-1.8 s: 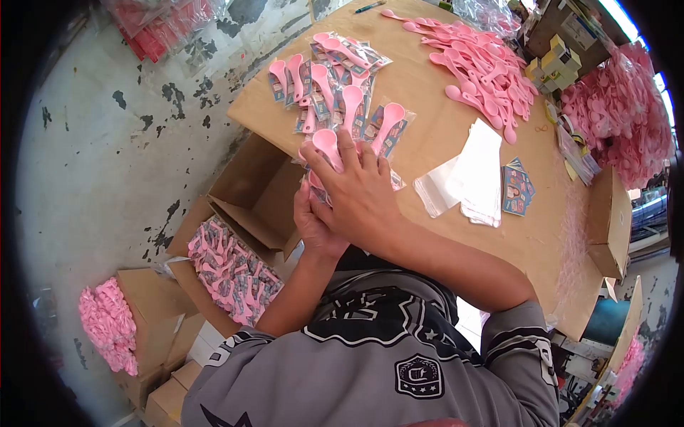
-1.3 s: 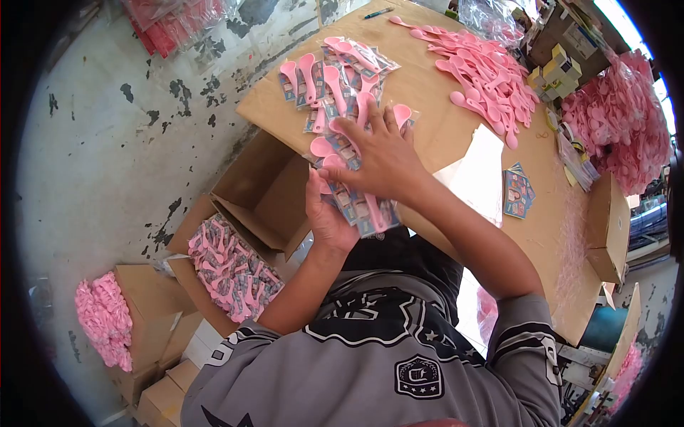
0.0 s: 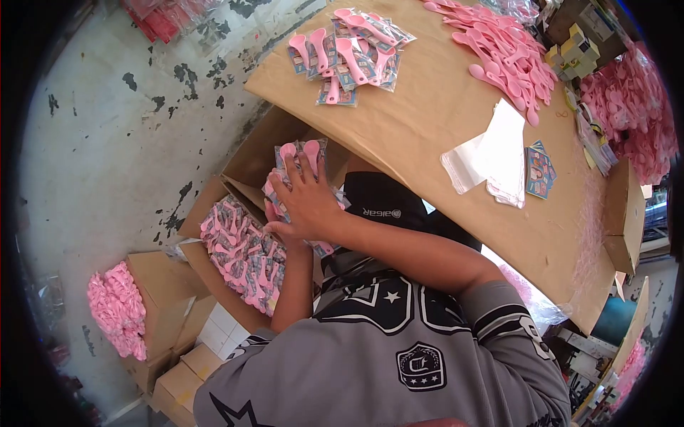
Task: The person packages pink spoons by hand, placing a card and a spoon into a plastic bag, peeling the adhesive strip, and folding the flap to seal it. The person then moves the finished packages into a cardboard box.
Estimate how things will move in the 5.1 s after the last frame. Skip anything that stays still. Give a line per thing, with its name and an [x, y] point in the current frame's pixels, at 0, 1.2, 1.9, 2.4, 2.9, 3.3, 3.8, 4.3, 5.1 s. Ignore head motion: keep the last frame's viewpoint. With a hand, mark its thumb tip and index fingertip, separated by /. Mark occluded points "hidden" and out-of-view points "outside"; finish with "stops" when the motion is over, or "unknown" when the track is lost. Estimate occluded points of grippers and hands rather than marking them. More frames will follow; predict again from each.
bunch of packaged pink spoons: [302, 192] [293, 176] [318, 178] [318, 178] [318, 178] [318, 178] [318, 178] hidden hidden
bunch of packaged pink spoons: [348, 53] [348, 53] [348, 53] [344, 57] [296, 97] [258, 164] [270, 173] [302, 181] hidden
left hand: [265, 196]/[284, 167] [265, 186]/[273, 169] [237, 148]/[242, 149] [271, 82]/[280, 79] [253, 101]/[273, 80] [229, 183]/[245, 151] [254, 190]/[268, 173] [273, 189]/[283, 192] [340, 164]/[341, 161]
right hand: [270, 224]/[277, 174] [377, 250]/[365, 224] [383, 239]/[369, 214] [327, 34]/[364, 3] [267, 98]/[285, 55] [233, 181]/[232, 139] [258, 192]/[255, 152] [334, 238]/[325, 213] [460, 238]/[464, 225]

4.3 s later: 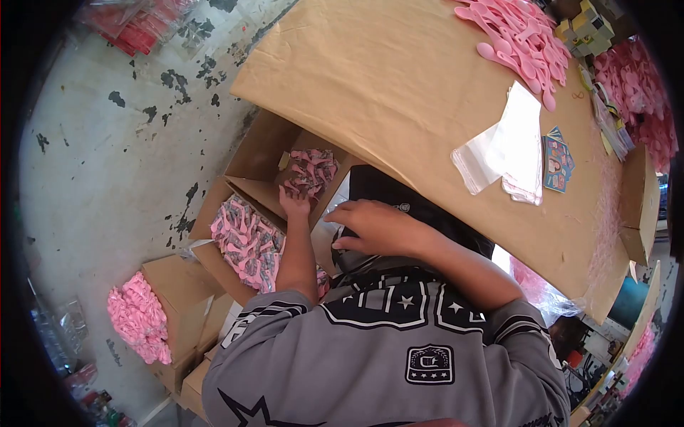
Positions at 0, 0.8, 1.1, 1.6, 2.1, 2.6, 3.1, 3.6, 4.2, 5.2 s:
clear plastic bag: [480, 158] [480, 158] [480, 158] [480, 158] [482, 125] [474, 104] [476, 96] [470, 103] [487, 103] [516, 130]
blue illustrated card: [556, 164] [556, 164] [556, 164] [556, 164] [558, 166] [570, 165] [555, 166] [502, 140] [540, 145] [545, 141]
left hand: [278, 185]/[289, 186] [344, 155]/[345, 152] [321, 131]/[323, 126] [474, 98]/[456, 96] [493, 127]/[480, 120] [485, 103]/[477, 105] [484, 95]/[481, 102] [478, 91]/[469, 99] [503, 79]/[496, 70] [540, 119]/[537, 105]
right hand: [340, 247]/[330, 220] [473, 232]/[477, 216] [484, 264]/[481, 255] [495, 293]/[493, 284] [566, 175]/[579, 180] [588, 179]/[586, 178] [575, 171]/[564, 174] [532, 154]/[523, 158] [561, 153]/[551, 150] [568, 152]/[563, 146]

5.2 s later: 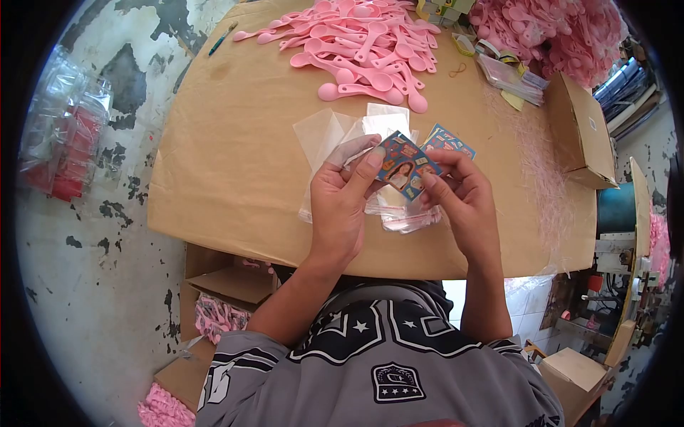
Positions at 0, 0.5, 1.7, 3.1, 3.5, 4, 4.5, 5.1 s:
clear plastic bag: [369, 171] [364, 171] [400, 162] [314, 176] [313, 183] [301, 178] [269, 163] [356, 188]
blue illustrated card: [404, 167] [400, 163] [384, 154] [306, 173] [303, 177] [296, 174] [266, 160] [341, 176]
pink plastic spoon: hidden hidden hidden hidden hidden [390, 76] [380, 196] [367, 189]
left hand: [375, 158]/[375, 137] [368, 152]/[368, 132] [400, 173]/[398, 155] [285, 136]/[300, 123] [273, 146]/[293, 131] [264, 145]/[287, 132] [221, 140]/[245, 118] [308, 145]/[338, 125]
right hand: [429, 169]/[427, 161] [434, 166]/[432, 159] [438, 176]/[427, 167] [443, 140]/[441, 127] [382, 78]/[380, 62] [394, 80]/[398, 72] [403, 198]/[397, 192] [398, 209]/[404, 186]

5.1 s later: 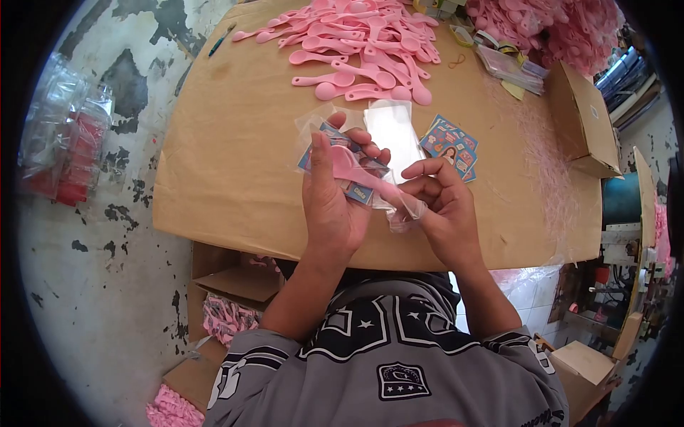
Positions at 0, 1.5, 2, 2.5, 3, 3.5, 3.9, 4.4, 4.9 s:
clear plastic bag: [358, 178] [409, 188] [407, 205] [422, 197] [403, 192] [414, 200] [413, 206] [268, 144] [249, 132]
blue illustrated card: [343, 167] [409, 190] [405, 214] [418, 210] [401, 200] [413, 203] [413, 208] [268, 146] [250, 133]
pink plastic spoon: [369, 179] [422, 158] [416, 190] [428, 200] [404, 170] [417, 173] [412, 173] [278, 137] [245, 130]
left hand: [309, 137]/[338, 117] [398, 158]/[406, 132] [425, 196]/[415, 136] [428, 210]/[426, 154] [409, 180]/[410, 154] [402, 176]/[409, 167] [403, 187]/[403, 163] [276, 158]/[277, 124] [337, 170]/[323, 168]
right hand: [401, 199]/[406, 175] [424, 181]/[447, 122] [444, 159]/[450, 138] [469, 150]/[477, 140] [456, 173]/[447, 161] [451, 173]/[445, 172] [444, 187]/[442, 171] [480, 159]/[485, 145] [468, 157]/[477, 153]

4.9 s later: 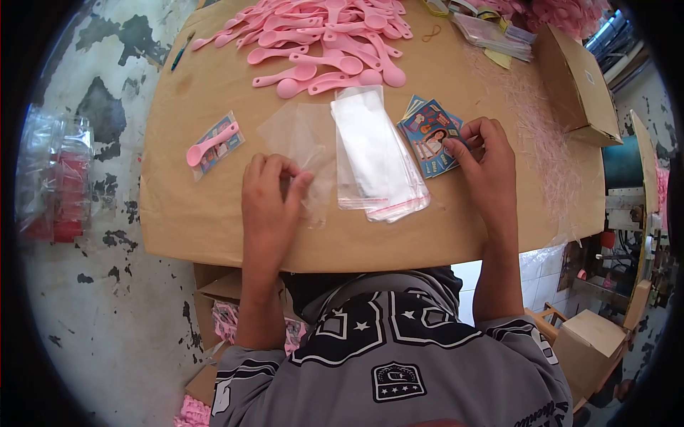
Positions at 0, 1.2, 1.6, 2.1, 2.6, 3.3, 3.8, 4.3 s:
clear plastic bag: [296, 155] [368, 191] [337, 154] [348, 151] [351, 152] [394, 155] [374, 193] [291, 176]
blue illustrated card: [432, 133] [388, 166] [440, 159] [417, 159] [401, 171] [391, 153] [365, 187] [287, 167]
left hand: [306, 174]/[291, 173] [351, 176]/[367, 154] [327, 134]/[336, 116] [347, 148]/[345, 118] [355, 152]/[353, 119] [399, 166]/[397, 140] [357, 165]/[344, 107] [260, 143]/[277, 119]
right hand: [451, 141]/[462, 134] [412, 171]/[412, 170] [457, 160]/[448, 155] [434, 170]/[427, 167] [417, 182]/[416, 176] [418, 161]/[419, 158] [394, 197]/[409, 195] [407, 182]/[401, 178]

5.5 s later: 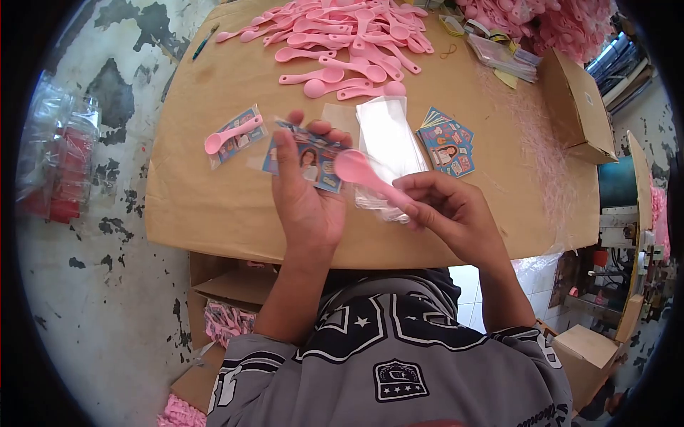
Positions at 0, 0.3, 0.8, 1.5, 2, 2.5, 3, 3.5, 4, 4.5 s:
clear plastic bag: [321, 169] [364, 168] [374, 167] [424, 181] [424, 198] [440, 198] [412, 187] [425, 190] [428, 205] [342, 146]
blue illustrated card: [306, 160] [350, 161] [365, 162] [425, 181] [422, 208] [437, 213] [410, 197] [425, 197] [427, 208] [343, 148]
pink plastic spoon: [374, 181] [366, 171] [363, 160] [444, 151] [429, 176] [441, 200] [409, 169] [423, 167] [421, 177] [333, 141]
left hand: [275, 136]/[299, 115] [315, 132]/[345, 116] [340, 130]/[368, 122] [364, 140]/[387, 124] [433, 183]/[414, 129] [442, 205]/[440, 146] [416, 174]/[417, 145] [405, 171]/[410, 154] [398, 192]/[404, 174] [326, 164]/[327, 132]
right hand: [409, 202]/[401, 190] [415, 196]/[418, 176] [441, 218]/[438, 206] [439, 180]/[438, 154] [462, 152]/[472, 131] [472, 143]/[479, 133] [457, 166]/[449, 152] [455, 169]/[447, 159] [456, 187]/[450, 175] [436, 170]/[443, 150]

